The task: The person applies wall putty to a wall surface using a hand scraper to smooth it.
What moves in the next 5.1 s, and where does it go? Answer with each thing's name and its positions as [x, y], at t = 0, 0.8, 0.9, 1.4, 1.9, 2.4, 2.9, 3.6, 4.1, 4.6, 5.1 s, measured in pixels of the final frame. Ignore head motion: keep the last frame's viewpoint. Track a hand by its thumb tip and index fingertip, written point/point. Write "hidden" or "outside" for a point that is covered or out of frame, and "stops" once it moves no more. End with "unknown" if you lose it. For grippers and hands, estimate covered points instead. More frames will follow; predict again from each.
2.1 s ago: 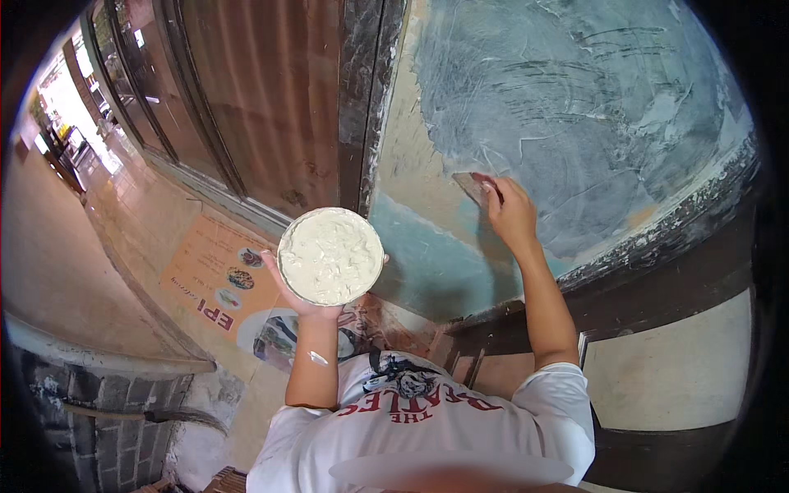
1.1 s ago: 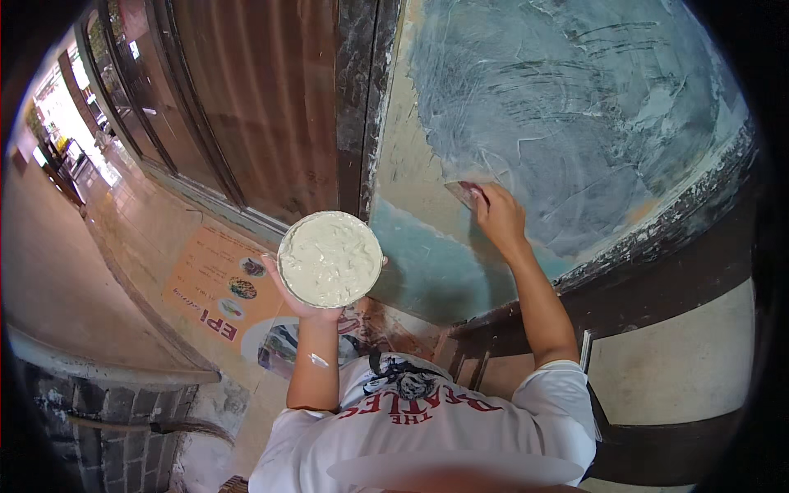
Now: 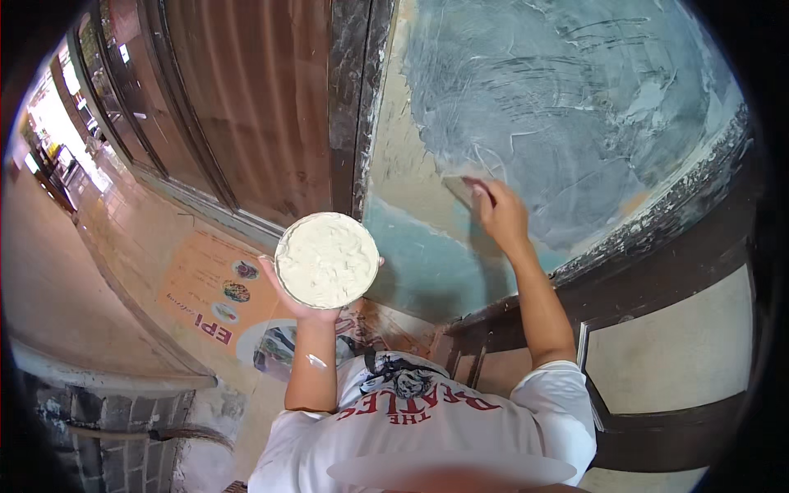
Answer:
round tub of white putty: [327, 260] [325, 261] [324, 263] [319, 266] [331, 264] [366, 252] [362, 244] [374, 241] [379, 245] [365, 246] [335, 249]
red-handled putty scraper: [466, 190] [469, 188] [473, 184] [471, 187] [483, 174] [452, 230] [457, 194] [450, 222] [447, 230] [482, 173] [458, 172]
left hand: [259, 262]/[299, 225] [259, 263]/[299, 227] [258, 264]/[301, 228] [256, 269]/[295, 232] [263, 263]/[305, 226] [288, 236]/[352, 200] [284, 231]/[341, 198] [298, 215]/[367, 186] [304, 217]/[372, 192] [289, 233]/[347, 198] [267, 248]/[314, 208]
right hand: [484, 188]/[480, 182] [484, 190]/[483, 186] [486, 187]/[485, 182] [485, 190]/[484, 186] [499, 179]/[501, 173] [460, 198]/[448, 201] [487, 201]/[481, 189] [460, 263]/[453, 250] [462, 270]/[458, 255] [503, 177]/[501, 167] [469, 169]/[469, 163]

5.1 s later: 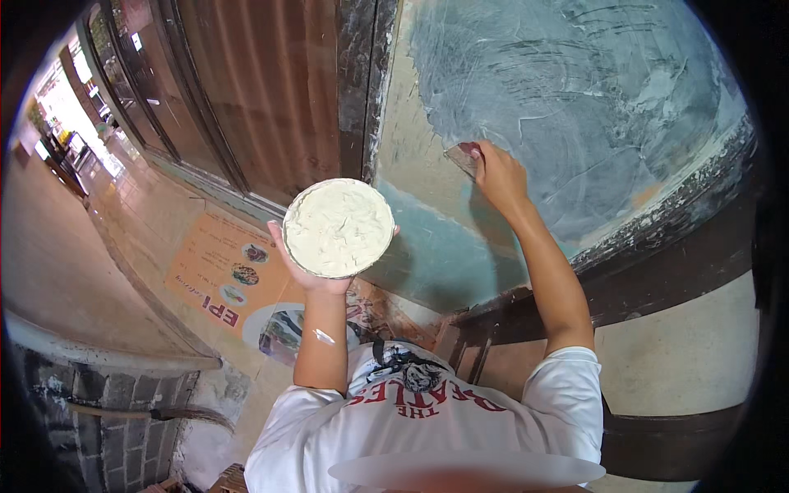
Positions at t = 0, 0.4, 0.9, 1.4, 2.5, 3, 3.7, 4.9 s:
round tub of white putty: [338, 228] [334, 227] hidden hidden [326, 228] [346, 233] [369, 240] [364, 238]
red-handled putty scraper: [465, 157] [464, 154] [466, 148] [465, 156] [467, 160] [446, 192] [445, 197] [457, 180]
right hand: [476, 154]/[476, 148] [477, 150]/[477, 145] [481, 146]/[481, 142] [480, 149]/[479, 143] [481, 157]/[480, 151] [463, 178]/[460, 170] [468, 218]/[456, 208] [476, 206]/[466, 194]

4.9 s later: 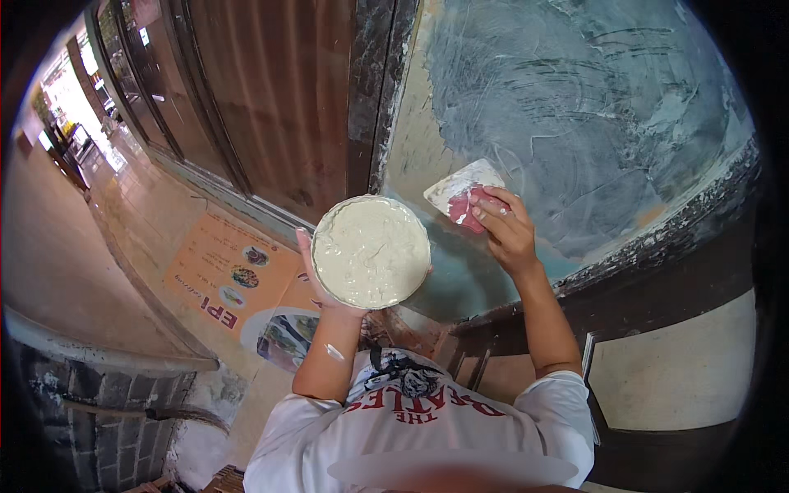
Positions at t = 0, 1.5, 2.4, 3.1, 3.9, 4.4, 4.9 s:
round tub of white putty: [371, 251] [385, 258] [397, 258] [378, 258] [380, 255] [383, 254] [377, 245]
red-handled putty scraper: [466, 196] [430, 215] [450, 191] [478, 154] [458, 137] [465, 126] [440, 222]
left hand: [297, 233]/[358, 203] [316, 236]/[376, 210] [329, 235]/[388, 212] [313, 242]/[365, 217] [315, 240]/[366, 215] [319, 238]/[371, 214] [306, 229]/[364, 202]
right hand: [484, 222]/[475, 211] [435, 198]/[423, 180] [469, 174]/[462, 155] [496, 147]/[498, 138] [472, 132]/[470, 120] [481, 124]/[482, 114] [470, 233]/[457, 223]

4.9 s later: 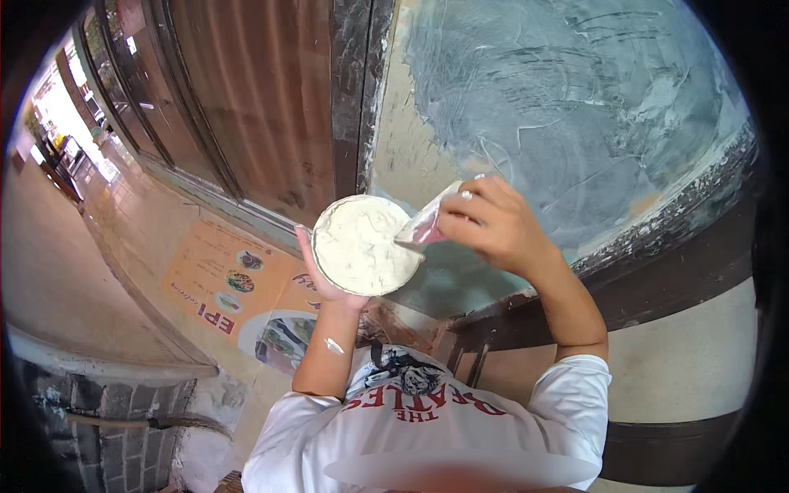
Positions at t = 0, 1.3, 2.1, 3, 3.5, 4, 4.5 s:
round tub of white putty: [366, 245] [391, 250] [367, 266] [380, 262] [389, 250] [395, 253] [382, 256]
red-handled putty scraper: [428, 219] [487, 207] [475, 204] [472, 207] [474, 226] [474, 221] [487, 195]
left hand: [295, 232]/[352, 201] [317, 235]/[374, 206] [298, 263]/[341, 229] [312, 258]/[360, 224] [316, 241]/[372, 207] [322, 244]/[380, 210] [312, 249]/[366, 216]
right hand: [459, 229]/[445, 220] [517, 218]/[512, 206] [488, 206]/[487, 197] [505, 209]/[500, 198] [489, 253]/[485, 241] [489, 248]/[484, 235] [506, 206]/[504, 196]

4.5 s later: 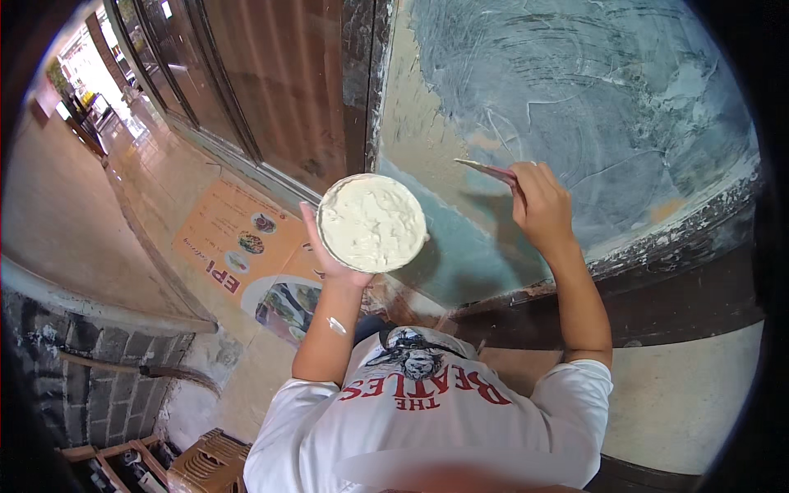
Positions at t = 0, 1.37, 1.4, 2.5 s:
round tub of white putty: [371, 223] [348, 229] [349, 229] [340, 231]
red-handled putty scraper: [489, 171] [469, 202] [469, 202] [480, 188]
left hand: [301, 207]/[359, 179] [282, 223]/[331, 192] [281, 223]/[330, 191] [271, 228]/[318, 192]
right hand: [510, 187]/[508, 175] [482, 202]/[484, 196] [482, 201]/[484, 195] [490, 193]/[492, 187]

